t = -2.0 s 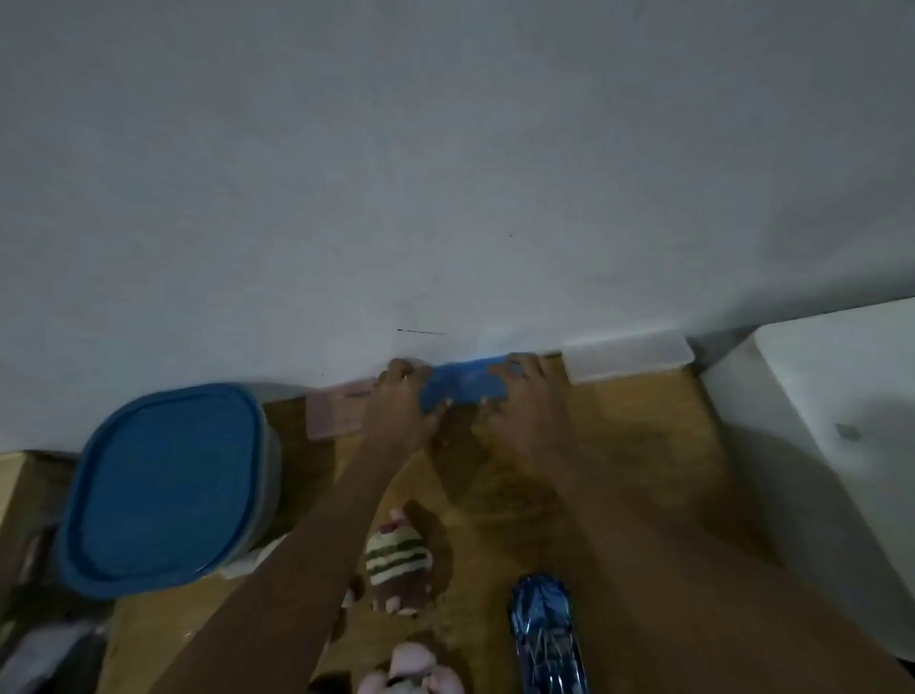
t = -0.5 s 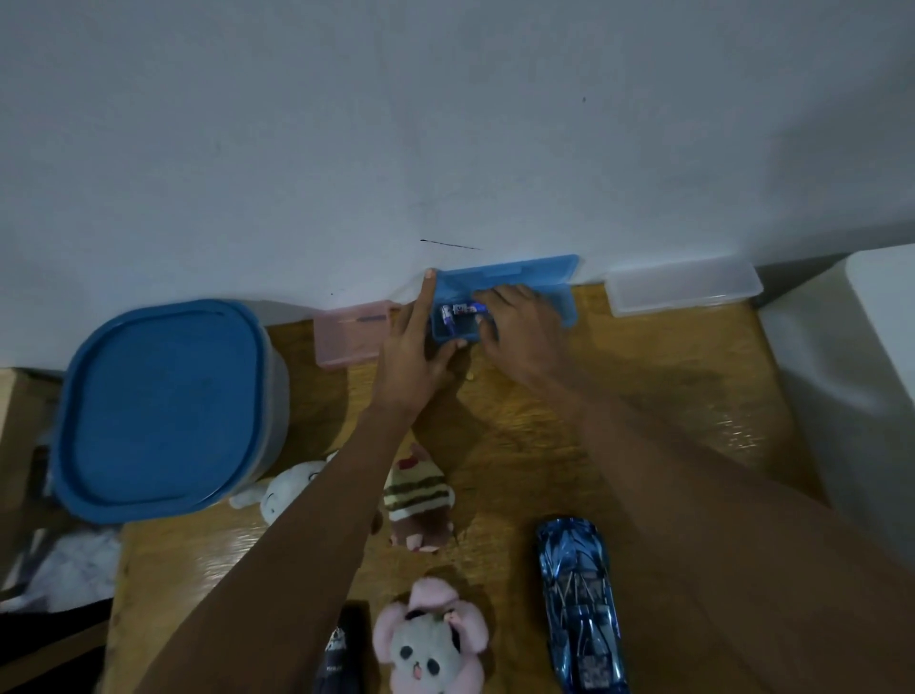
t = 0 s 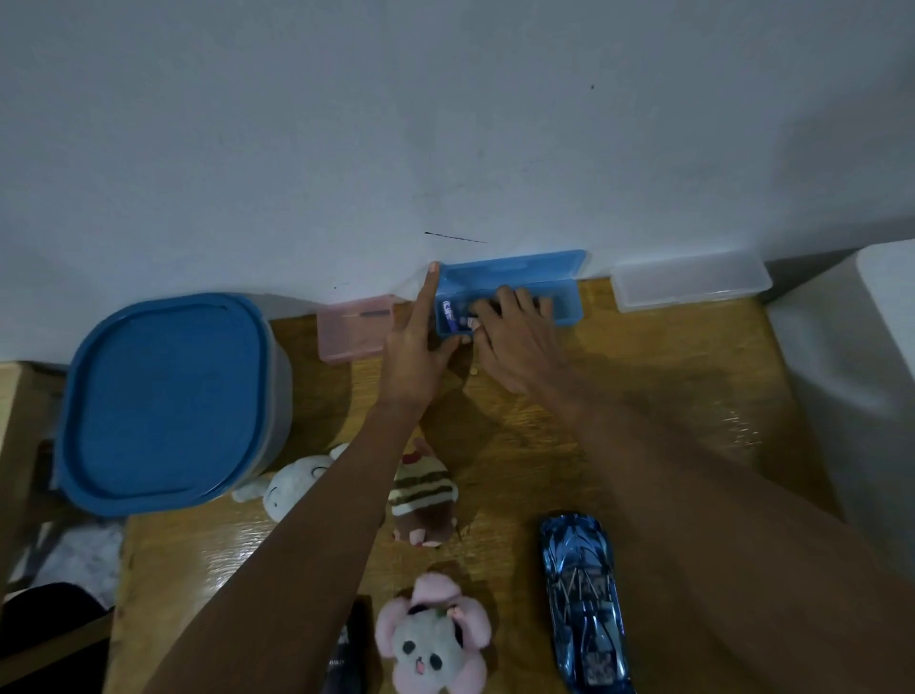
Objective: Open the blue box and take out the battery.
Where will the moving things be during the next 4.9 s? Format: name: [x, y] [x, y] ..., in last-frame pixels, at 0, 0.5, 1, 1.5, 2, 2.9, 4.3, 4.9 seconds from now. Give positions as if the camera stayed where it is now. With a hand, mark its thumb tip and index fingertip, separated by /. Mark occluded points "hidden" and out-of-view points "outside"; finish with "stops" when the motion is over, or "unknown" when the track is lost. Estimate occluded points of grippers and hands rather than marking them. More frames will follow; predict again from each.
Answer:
bunch of three blue batteries: [457, 316] [454, 316] [462, 312] [467, 313] [477, 312] [488, 325] [529, 361] [526, 360]
right hand: [477, 325]/[482, 310] [468, 324]/[473, 315] [480, 314]/[460, 290] [477, 317]/[462, 292] [475, 307]/[479, 299] [481, 331]/[497, 310] [534, 367]/[536, 347] [528, 366]/[519, 333]

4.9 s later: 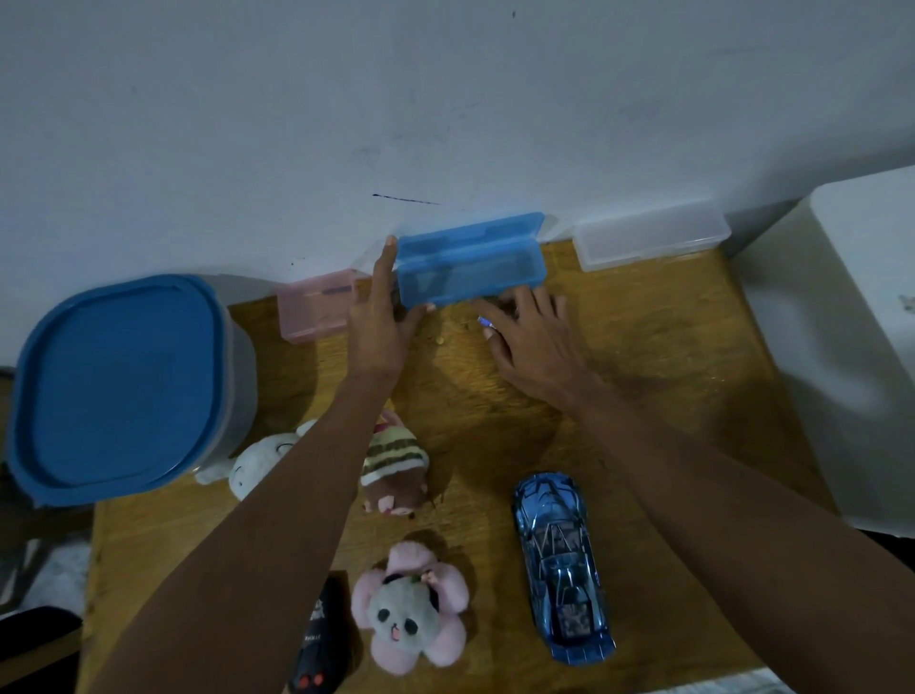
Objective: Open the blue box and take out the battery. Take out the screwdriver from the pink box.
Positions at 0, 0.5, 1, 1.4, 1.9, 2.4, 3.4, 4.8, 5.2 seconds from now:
bunch of three blue batteries: [488, 322] [510, 317] stops
small black screwdriver: hidden hidden hidden hidden hidden hidden [316, 296] [309, 252] [332, 303]
left hand: [424, 305]/[383, 236] [424, 304]/[386, 240] [432, 301]/[405, 260] [430, 293]/[407, 273] [368, 288]/[351, 263] [310, 336]/[302, 303] [293, 335]/[234, 275] [311, 330]/[241, 275] [309, 337]/[271, 285]
right hand: [492, 330]/[483, 298] [496, 303]/[509, 271] [519, 259]/[524, 257] [508, 274]/[521, 252] [482, 270]/[487, 244] [344, 323]/[328, 286] [330, 255]/[343, 257] [337, 268]/[337, 239] [353, 310]/[344, 292]

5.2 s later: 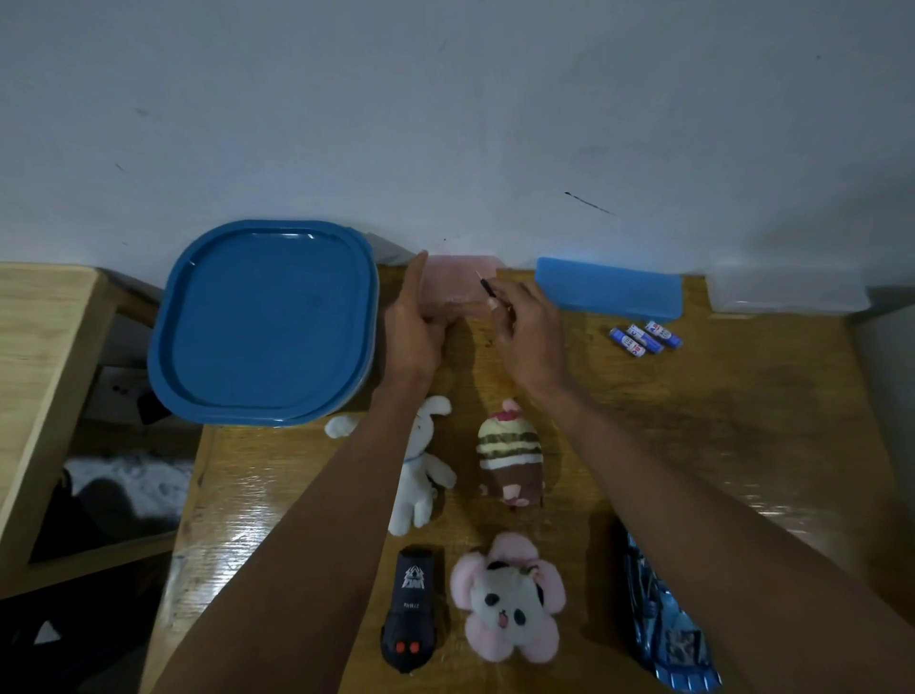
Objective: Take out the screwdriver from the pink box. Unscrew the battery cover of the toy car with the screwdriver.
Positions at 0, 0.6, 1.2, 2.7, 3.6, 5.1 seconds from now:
small black screwdriver: [486, 286] [481, 290] [556, 297] [839, 461] [859, 431] [850, 426]
shiny blue toy car: [662, 618] [662, 618] [662, 618] [704, 556] [728, 548] [763, 507]
left hand: [439, 314]/[419, 255] [458, 306]/[431, 272] [513, 347]/[501, 314] [727, 563]/[728, 504] [713, 467]/[733, 447] [794, 497]/[734, 416]
right hand: [497, 298]/[491, 279] [486, 301]/[486, 283] [570, 312]/[560, 294] [820, 460]/[802, 438] [835, 429]/[828, 406] [826, 415]/[844, 386]

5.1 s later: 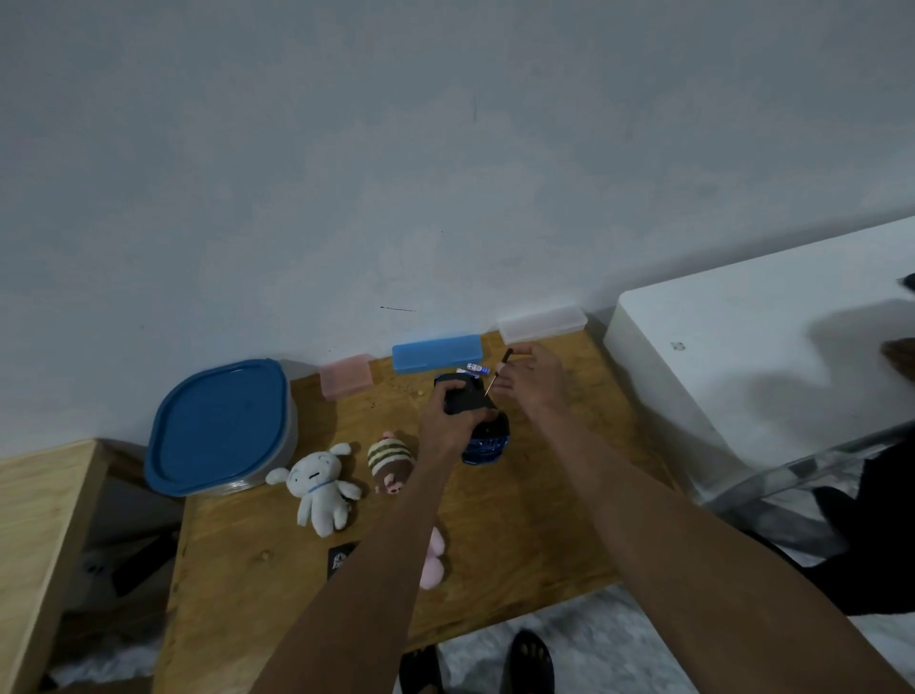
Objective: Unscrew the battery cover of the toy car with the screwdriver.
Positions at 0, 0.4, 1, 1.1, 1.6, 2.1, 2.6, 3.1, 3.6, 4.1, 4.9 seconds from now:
small black screwdriver: [499, 369] [492, 363] [485, 358] [484, 357] [481, 348] [480, 341] [477, 337] [470, 333] [475, 333] [471, 331] [469, 329]
shiny blue toy car: [475, 418] [470, 415] [468, 410] [468, 409] [467, 409] [471, 404] [470, 401] stops
left hand: [495, 411]/[465, 385] [487, 413]/[461, 386] [482, 411]/[460, 379] [483, 410]/[459, 378] [481, 404]/[457, 377] [484, 397]/[458, 371] stops
right hand: [501, 370]/[508, 355] [493, 362]/[499, 346] [489, 351]/[494, 339] [489, 350]/[493, 338] [483, 347]/[486, 331] [478, 341]/[483, 329] [476, 337]/[478, 321] [470, 330]/[473, 316] [471, 330]/[477, 317] [471, 328]/[472, 311] [463, 326]/[468, 312]

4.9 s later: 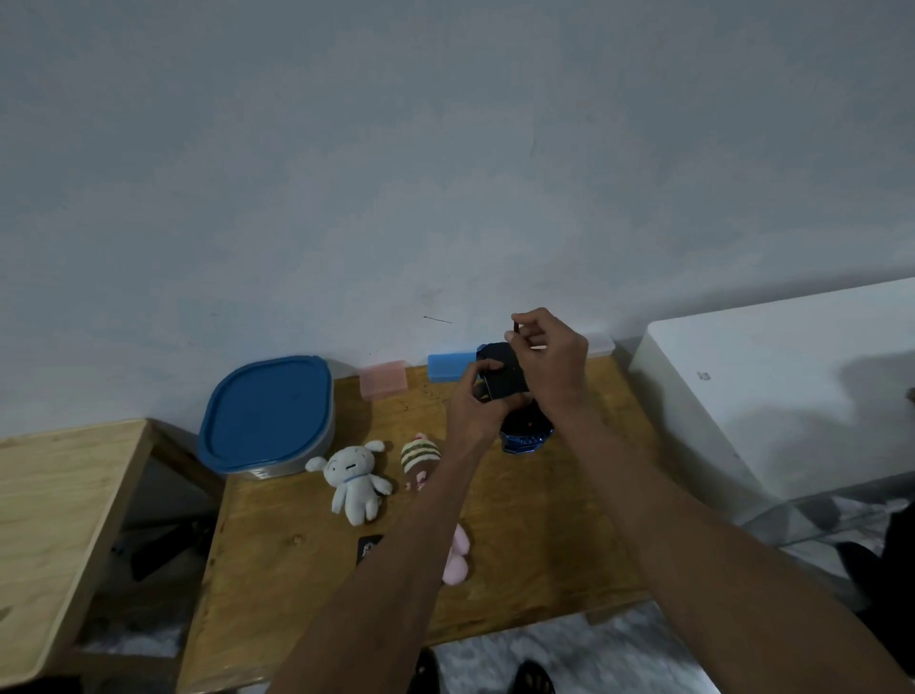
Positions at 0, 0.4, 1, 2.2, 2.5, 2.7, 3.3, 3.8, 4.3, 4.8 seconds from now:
small black screwdriver: [516, 335] [520, 335] [513, 331] [515, 319] [524, 310] [545, 326] [558, 455] [559, 466] stops
shiny blue toy car: [512, 396] [509, 397] [510, 393] [508, 384] [507, 382] [505, 381] [508, 401] [505, 414] [503, 407] [492, 407]
left hand: [526, 395]/[500, 368] [524, 395]/[496, 368] [529, 392]/[500, 368] [528, 385]/[495, 362] [525, 386]/[494, 361] [521, 386]/[493, 360] [521, 409]/[497, 383] [520, 425]/[496, 397] [518, 419]/[493, 391] [506, 422]/[484, 390]
right hand: [511, 332]/[516, 320] [520, 334]/[522, 317] [510, 334]/[516, 318] [520, 330]/[520, 310] [529, 323]/[533, 301] [548, 339]/[551, 329] [562, 468]/[555, 460] [563, 471]/[559, 475] [524, 376]/[525, 375] [495, 383]/[494, 377]

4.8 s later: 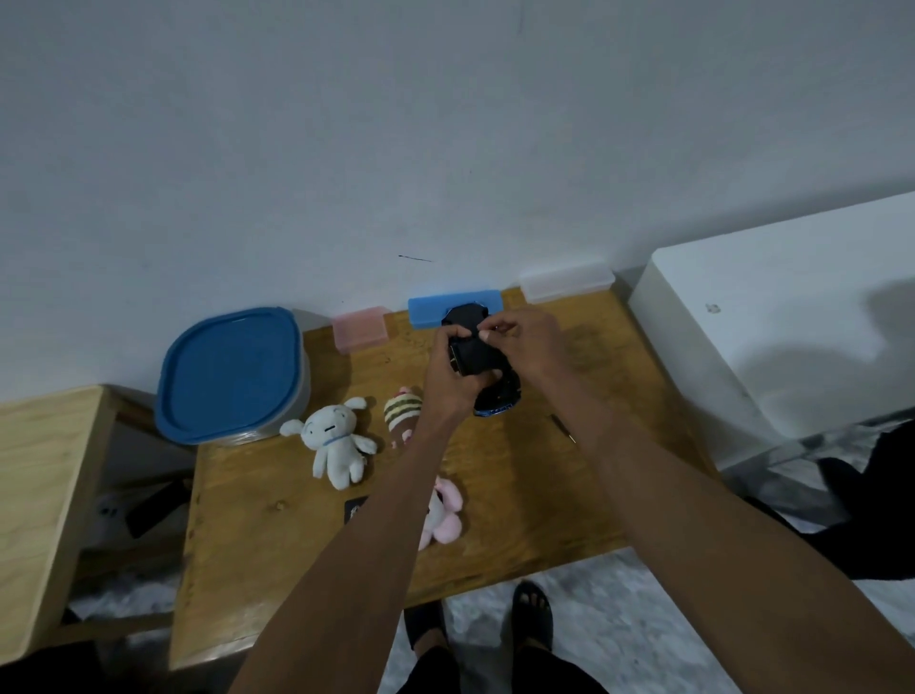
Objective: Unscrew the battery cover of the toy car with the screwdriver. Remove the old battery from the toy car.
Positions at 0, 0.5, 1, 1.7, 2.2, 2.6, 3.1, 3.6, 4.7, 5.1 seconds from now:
shiny blue toy car: [480, 359] [479, 354] [480, 359] [492, 365] [493, 340] [487, 337] [489, 340] [488, 332] [494, 337] [499, 337]
black battery cover: [478, 353] [485, 337] [538, 386] [525, 447] stops
single blue battery: hidden hidden [488, 339] [488, 339] [488, 339] [486, 322] [485, 326] [494, 305] hidden hidden
left hand: [497, 376]/[470, 340] [498, 378]/[466, 322] [503, 387]/[464, 326] [512, 390]/[473, 331] [513, 372]/[474, 309] [514, 370]/[471, 305] [518, 376]/[472, 308] [512, 367]/[474, 301] [514, 379]/[478, 299] [513, 380]/[480, 296]
right hand: [483, 332]/[482, 325] [497, 317]/[495, 316] [550, 371]/[545, 370] [536, 430]/[529, 429] [508, 320]/[514, 319] [504, 318]/[502, 317] [501, 315]/[503, 323] [499, 305]/[510, 298] [481, 338]/[487, 335] [499, 326]/[496, 327]

